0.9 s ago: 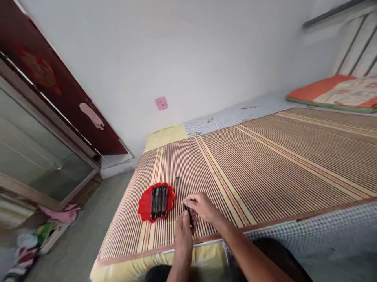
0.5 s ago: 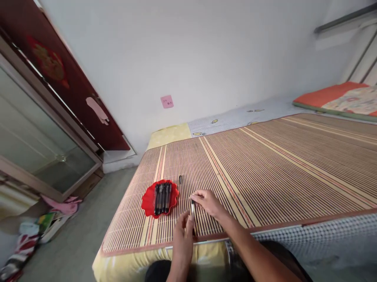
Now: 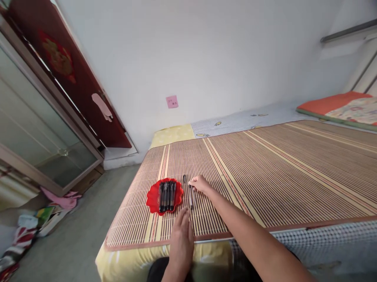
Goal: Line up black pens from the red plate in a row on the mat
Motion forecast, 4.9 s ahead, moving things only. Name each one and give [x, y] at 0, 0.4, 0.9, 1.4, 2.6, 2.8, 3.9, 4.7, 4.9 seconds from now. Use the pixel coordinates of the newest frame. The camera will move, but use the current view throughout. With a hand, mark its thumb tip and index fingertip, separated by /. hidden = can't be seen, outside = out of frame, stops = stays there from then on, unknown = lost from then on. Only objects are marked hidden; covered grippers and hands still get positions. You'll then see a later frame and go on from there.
left hand: [188, 221]/[191, 210] [193, 214]/[192, 202] [189, 212]/[193, 201] stops
right hand: [189, 183]/[190, 186] [187, 186]/[188, 188] [194, 182]/[188, 179] [186, 181]/[182, 181] [193, 181]/[188, 181] [196, 194]/[189, 193] [189, 178]/[189, 176] [189, 173]/[185, 174] [188, 179]/[187, 176]

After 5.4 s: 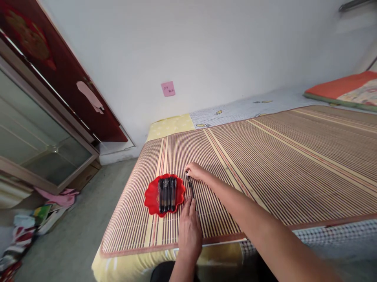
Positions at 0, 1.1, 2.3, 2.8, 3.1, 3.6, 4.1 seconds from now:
left hand: [193, 212]/[194, 199] [191, 214]/[194, 199] [188, 238]/[191, 218] unknown
right hand: [187, 175]/[184, 173] [195, 192]/[189, 183] [186, 177]/[182, 174] [186, 178]/[183, 175] [187, 176]/[183, 174] [186, 178]/[183, 175] [192, 177]/[187, 174]

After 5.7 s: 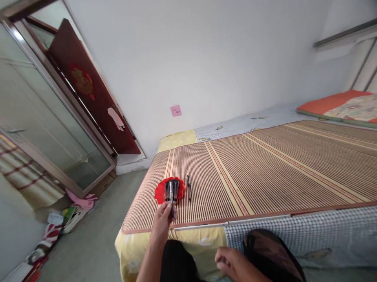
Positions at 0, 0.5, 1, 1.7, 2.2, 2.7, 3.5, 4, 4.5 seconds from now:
black pen: [171, 200] [178, 230] [186, 240] [206, 209] [205, 196] [198, 200] stops
clear pen cap with black clip: [171, 186] [176, 210] [184, 217] [207, 192] [209, 166] [193, 178] stops
left hand: [173, 200]/[175, 204] [179, 239]/[183, 240] [187, 252]/[190, 253] [207, 204]/[207, 207] [205, 194]/[209, 198] [197, 200]/[200, 199] stops

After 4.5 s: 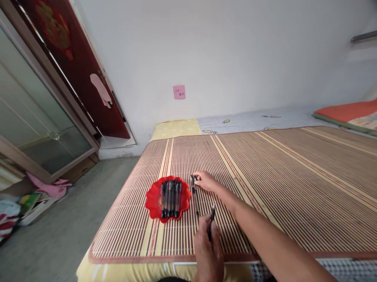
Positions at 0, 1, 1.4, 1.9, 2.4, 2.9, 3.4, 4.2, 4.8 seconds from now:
black pen: [211, 218] [207, 216] [211, 222] [217, 224] [219, 235] [219, 235] [224, 242] [211, 220] [211, 220]
left hand: [214, 223]/[215, 217] [210, 219]/[211, 219] [216, 222]/[217, 227] [222, 222]/[221, 231] [216, 219]/[224, 234] [220, 220]/[224, 238] [226, 225]/[227, 240] [223, 222]/[221, 226] [225, 224]/[220, 228]
right hand: [196, 182]/[192, 175] [208, 197]/[206, 203] [212, 203]/[213, 211] [214, 208]/[214, 214] [218, 206]/[215, 212] [218, 207]/[215, 211] [228, 195]/[226, 193] [231, 195]/[225, 196] [227, 200]/[222, 200]

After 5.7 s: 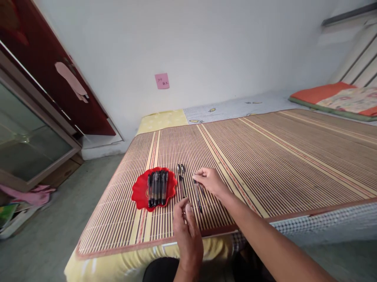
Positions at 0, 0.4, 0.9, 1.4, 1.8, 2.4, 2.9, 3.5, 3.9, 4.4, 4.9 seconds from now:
black pen: [187, 205] [185, 194] [185, 188] stops
thin black pen refill: [198, 196] [190, 188] [191, 189] [190, 189] [192, 187] [192, 187] [190, 187] stops
left hand: [187, 205]/[188, 200] [182, 204]/[185, 199] [193, 207]/[195, 198] [194, 208]/[195, 198] [196, 208]/[199, 198] [192, 208]/[197, 197] [194, 209]/[201, 198] [193, 207]/[197, 198] [192, 207]/[196, 198] [194, 208]/[195, 196] [196, 208]/[196, 195]
right hand: [192, 177]/[194, 177] [187, 174]/[189, 176] [186, 175]/[189, 179] [192, 182]/[187, 176] stops

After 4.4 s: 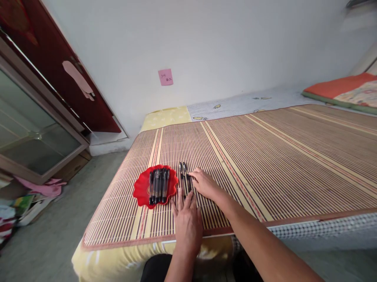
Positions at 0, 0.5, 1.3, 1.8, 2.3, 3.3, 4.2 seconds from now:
black pen: hidden hidden [151, 187] [151, 187] [151, 187] [151, 187] [151, 179]
left hand: [195, 206]/[197, 195] [197, 207]/[198, 194] [201, 208]/[199, 192] [202, 208]/[199, 193] [202, 208]/[199, 195] [199, 205]/[200, 193] [155, 182]/[155, 185]
right hand: [194, 179]/[187, 174] [191, 181]/[187, 173] [194, 178]/[188, 174] [193, 177]/[187, 172] [191, 176]/[186, 173] [194, 176]/[188, 171] [202, 164]/[197, 161]

